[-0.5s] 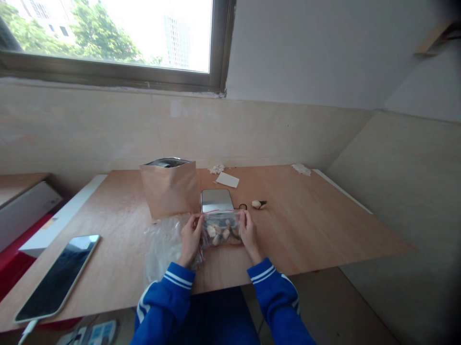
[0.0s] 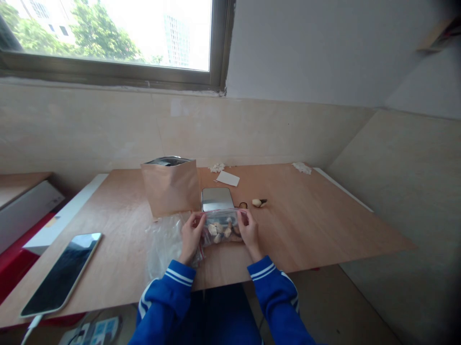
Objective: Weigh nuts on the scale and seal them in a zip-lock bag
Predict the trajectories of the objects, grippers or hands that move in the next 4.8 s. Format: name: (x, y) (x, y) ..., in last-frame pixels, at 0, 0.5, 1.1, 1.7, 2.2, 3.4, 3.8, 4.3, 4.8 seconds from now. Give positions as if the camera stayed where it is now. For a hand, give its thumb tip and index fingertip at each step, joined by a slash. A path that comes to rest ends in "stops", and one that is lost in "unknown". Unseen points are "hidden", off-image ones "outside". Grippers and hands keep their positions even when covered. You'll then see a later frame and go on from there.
filled clear zip-lock bag: (222, 227) (223, 229) (221, 232) (221, 234) (223, 233) (221, 233) (220, 235) stops
left hand: (206, 216)/(206, 217) (206, 217)/(206, 216) (207, 217)/(207, 217) (209, 218)/(210, 217) (209, 218)/(210, 218) (212, 220)/(213, 220) (213, 220)/(213, 220) (214, 221)/(214, 221) (216, 224)/(216, 224)
right hand: (239, 214)/(237, 213) (239, 213)/(237, 213) (236, 214)/(234, 214) (236, 214)/(233, 213) (236, 214)/(234, 215) (231, 217)/(229, 217) (229, 219)/(229, 219) (225, 221)/(227, 223) (223, 223)/(222, 224)

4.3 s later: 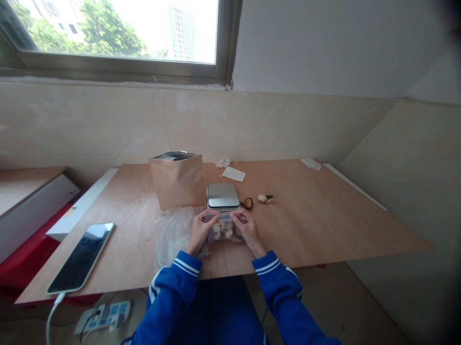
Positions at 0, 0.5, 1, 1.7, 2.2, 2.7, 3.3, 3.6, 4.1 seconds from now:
filled clear zip-lock bag: (225, 227) (225, 229) (225, 233) (220, 235) (272, 224) (281, 204) stops
loose brown and cream nuts: (259, 199) (259, 199) (259, 199) (259, 199) (259, 199) (250, 203) (249, 198) (248, 185) (220, 191)
left hand: (220, 215)/(220, 215) (221, 218)/(222, 218) (222, 219)/(223, 219) (217, 214)/(220, 219) (210, 208)/(220, 223) (208, 208)/(217, 222) (205, 208)/(214, 222) stops
right hand: (231, 216)/(232, 217) (229, 218)/(227, 219) (225, 219)/(225, 219) (227, 217)/(226, 219) (281, 207)/(277, 211) (249, 198)/(254, 191) (245, 198)/(249, 199) (243, 185)/(246, 189) (223, 188)/(220, 188)

